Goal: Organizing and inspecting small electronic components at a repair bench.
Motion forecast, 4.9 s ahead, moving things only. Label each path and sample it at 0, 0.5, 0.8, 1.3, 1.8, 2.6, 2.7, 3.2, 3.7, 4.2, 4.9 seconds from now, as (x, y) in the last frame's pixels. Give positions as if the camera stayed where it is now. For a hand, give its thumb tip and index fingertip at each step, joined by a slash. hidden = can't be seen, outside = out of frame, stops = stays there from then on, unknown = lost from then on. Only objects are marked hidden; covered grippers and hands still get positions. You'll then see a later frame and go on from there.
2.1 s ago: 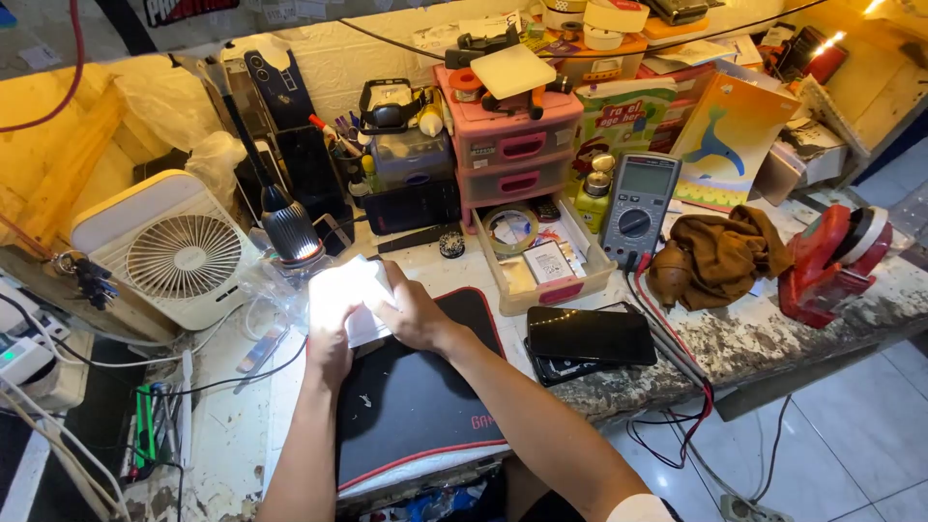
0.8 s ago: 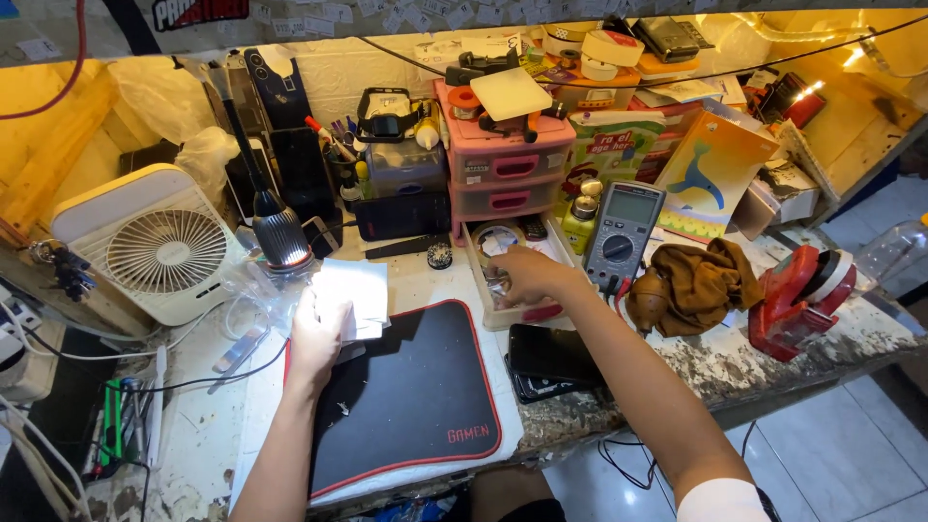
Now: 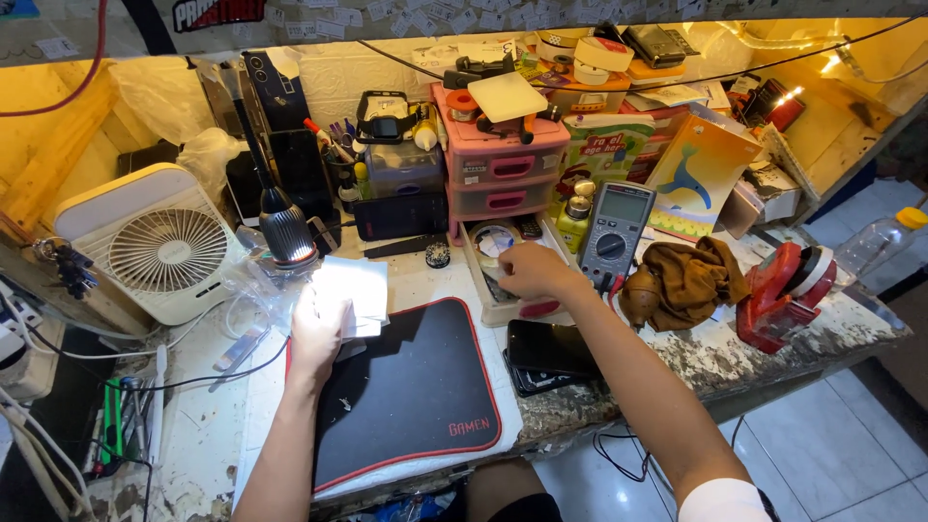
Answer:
clear packet with yellow label: (502, 284) (524, 241) (534, 231) (517, 230) (533, 211) (522, 246) (515, 262) (515, 273) stops
roll of yellowish tape: (493, 241) (493, 241) (493, 241) (493, 241) (493, 241) (493, 241) (493, 241) (500, 241) (504, 260) (505, 268) (511, 269)
left hand: (349, 297)/(336, 282) (345, 296)/(331, 282) (345, 296)/(331, 282) (345, 294)/(334, 281) (338, 289)/(321, 276) (337, 285)/(319, 275) (339, 283)/(322, 275) (335, 287)/(320, 279) stops
right hand: (503, 280)/(508, 280) (548, 229)/(546, 227) (565, 213)/(559, 211) (526, 205)/(515, 204) (538, 188)/(528, 189) (518, 232)/(511, 240) (515, 255)/(511, 262) (507, 260)/(513, 266) (507, 255)/(502, 247) (505, 261)/(503, 249) (520, 254)/(520, 244)

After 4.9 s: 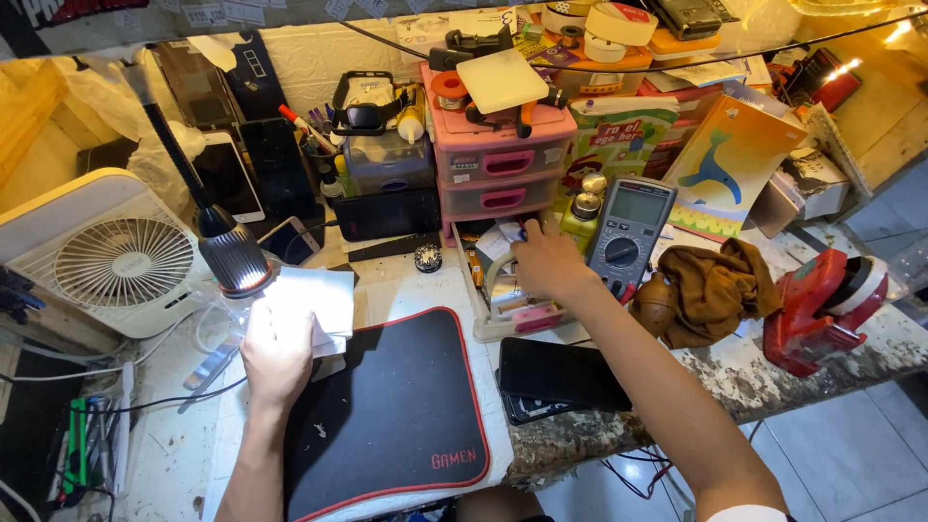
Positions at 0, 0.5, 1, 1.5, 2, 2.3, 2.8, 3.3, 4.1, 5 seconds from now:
clear packet with yellow label: (508, 294) (508, 294) (508, 294) (508, 294) (529, 286) (542, 281) (565, 272) (564, 279) (561, 292) (561, 292)
left hand: (296, 309)/(289, 303) (292, 313)/(292, 303) (292, 309)/(295, 316) (297, 314)/(292, 307) (294, 307)/(282, 296) (302, 314)/(278, 301) (296, 312)/(272, 298) (299, 314)/(277, 305) (290, 317)/(264, 301) (279, 314)/(274, 312)
right hand: (519, 264)/(520, 251) (536, 261)/(537, 253) (510, 262)/(512, 251) (509, 266)/(506, 258) (506, 286)/(497, 270) (505, 273)/(472, 264) (508, 276)/(488, 263) (516, 279)/(496, 265) (481, 279)/(475, 262) (480, 280)/(483, 261)

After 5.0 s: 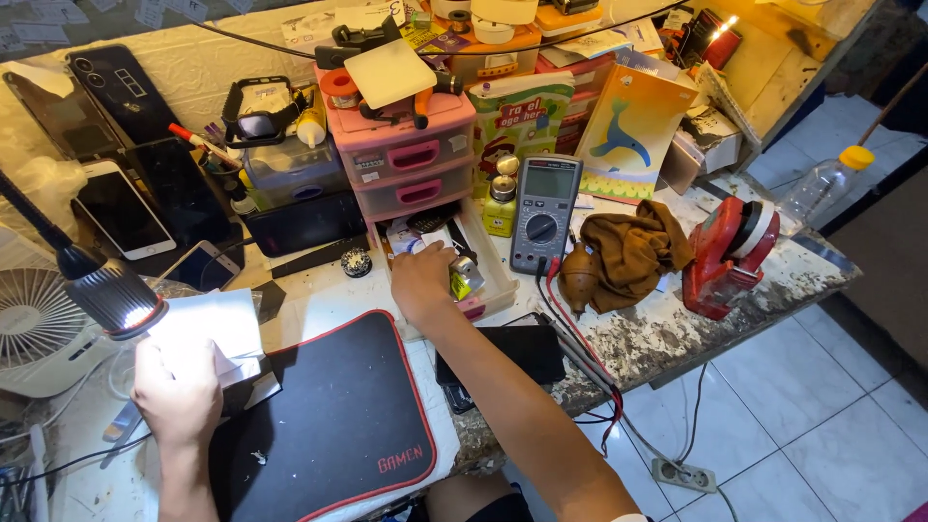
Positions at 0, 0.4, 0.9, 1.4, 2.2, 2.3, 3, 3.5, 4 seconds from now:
stack of white packets: (215, 335) (214, 334) (215, 335) (214, 338) (214, 332) (213, 336) (234, 335) (279, 314) (417, 252)
clear packet with yellow label: (461, 278) (461, 278) (461, 278) (437, 287) (453, 260) (413, 259) (370, 287) (283, 361) (283, 361)
left hand: (192, 344)/(186, 343) (195, 346)/(177, 338) (194, 344)/(184, 343) (202, 346)/(183, 338) (199, 342)/(171, 338) (193, 346)/(180, 335) (227, 341)/(202, 325) (254, 340)/(252, 325) (248, 351)/(235, 331)
right hand: (407, 275)/(409, 256) (406, 280)/(406, 255) (408, 274)/(407, 261) (425, 243)/(454, 254) (409, 273)/(405, 274) (410, 238)/(415, 251) (418, 234)/(424, 227) (282, 318)/(292, 304) (422, 257)/(449, 221)

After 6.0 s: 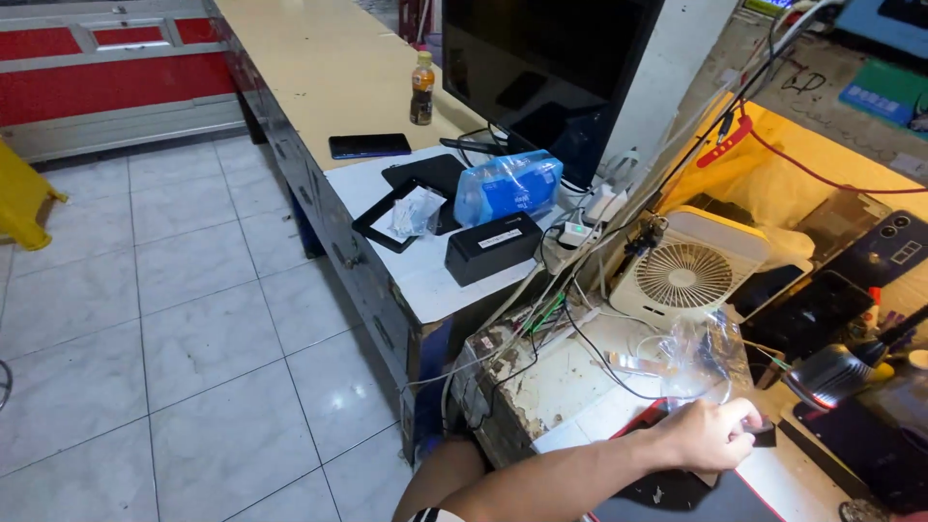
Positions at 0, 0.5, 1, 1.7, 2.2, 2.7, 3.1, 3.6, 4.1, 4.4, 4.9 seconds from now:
flat dark phone part with clear film: (697, 464) (697, 464) (697, 464) (697, 464) (698, 460) (678, 451) (698, 442) (693, 434) (686, 436) stops
left hand: (743, 438)/(755, 428) (737, 434)/(749, 419) (738, 422)/(744, 421) (729, 431)/(740, 414) (737, 426)/(727, 420) (729, 417)/(709, 416) (717, 386)/(702, 388) (717, 378)/(690, 379) (717, 377)/(691, 388) stops

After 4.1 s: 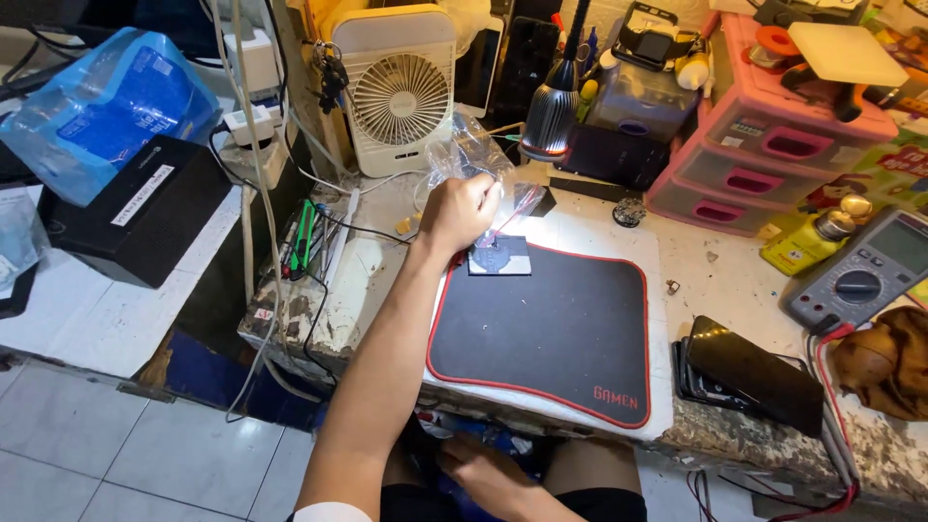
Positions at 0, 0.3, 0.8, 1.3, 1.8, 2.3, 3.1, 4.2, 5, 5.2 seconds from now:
flat dark phone part with clear film: (499, 255) (499, 258) (499, 255) (498, 259) (502, 254) (499, 255) (497, 255) (497, 251) (550, 209) (552, 205)
left hand: (494, 184)/(482, 209) (491, 184)/(476, 210) (490, 183)/(481, 208) (498, 188)/(481, 206) (499, 185)/(482, 206) (496, 184)/(479, 205) (488, 181)/(481, 207) (494, 194)/(480, 209) (522, 201)/(521, 187) (522, 205)/(528, 189)
right hand: (453, 466)/(441, 462) (472, 456)/(459, 446) (474, 467)/(485, 462) (511, 325)/(512, 318) (505, 311)/(505, 311) (491, 321)/(493, 328) (497, 446)/(492, 443) (517, 261)/(516, 252) (578, 200)/(580, 191) (589, 198)/(591, 193)

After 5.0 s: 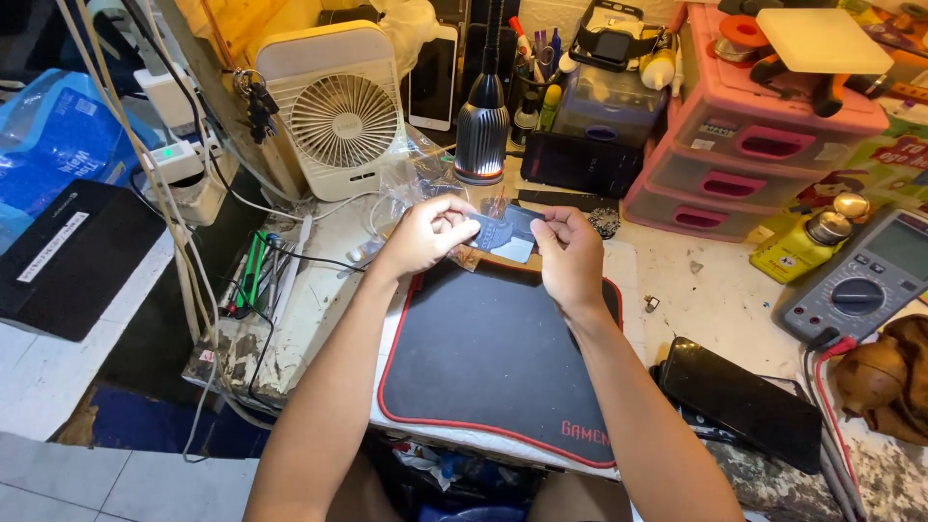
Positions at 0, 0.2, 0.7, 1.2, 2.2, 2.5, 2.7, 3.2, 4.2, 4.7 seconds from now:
flat dark phone part with clear film: (506, 235) (509, 231) (500, 235) (499, 237) (477, 271) (479, 272) (480, 271) (483, 271) (476, 275) (478, 280)
left hand: (473, 229)/(472, 213) (474, 233)/(479, 216) (469, 223)/(469, 225) (469, 223)/(465, 229) (489, 234)/(480, 252) (491, 236)/(477, 257) (492, 235)/(475, 256) (495, 236)/(479, 255) (487, 236)/(474, 256) (484, 246)/(469, 263)
right hand: (535, 224)/(538, 214) (547, 220)/(551, 214) (532, 231)/(535, 228) (532, 235)/(535, 230) (503, 242)/(495, 228) (497, 243)/(494, 232) (497, 241)/(495, 230) (495, 239)/(495, 230) (502, 241)/(498, 227) (501, 238)/(504, 242)

